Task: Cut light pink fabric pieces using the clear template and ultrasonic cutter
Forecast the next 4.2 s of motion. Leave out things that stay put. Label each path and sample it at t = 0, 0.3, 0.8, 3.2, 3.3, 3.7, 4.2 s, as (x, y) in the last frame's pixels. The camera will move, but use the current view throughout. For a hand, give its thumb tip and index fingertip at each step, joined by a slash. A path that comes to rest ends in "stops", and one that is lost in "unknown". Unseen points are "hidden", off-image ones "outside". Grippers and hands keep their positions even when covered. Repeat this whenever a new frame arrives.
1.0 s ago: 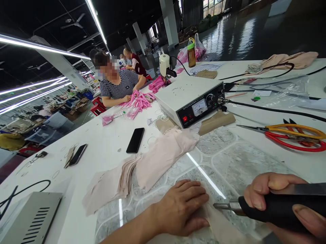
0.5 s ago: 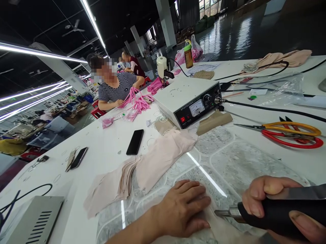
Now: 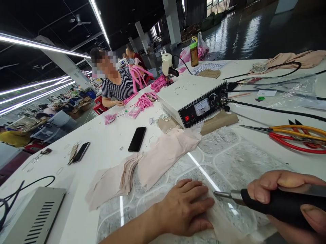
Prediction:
black handheld ultrasonic cutter: (279, 203) (273, 199) (272, 198) hidden (303, 217) (287, 212) (289, 215)
sheer light pink fabric piece: (223, 225) (223, 225) (223, 224) (229, 231) (229, 230) stops
left hand: (217, 234)/(214, 202) (218, 236)/(215, 202) (219, 235)/(215, 201) (223, 243)/(219, 209) outside/(219, 208) outside/(219, 209) outside/(219, 209)
right hand: (293, 198)/(280, 184) (289, 197)/(272, 180) (281, 193)/(271, 184) unknown

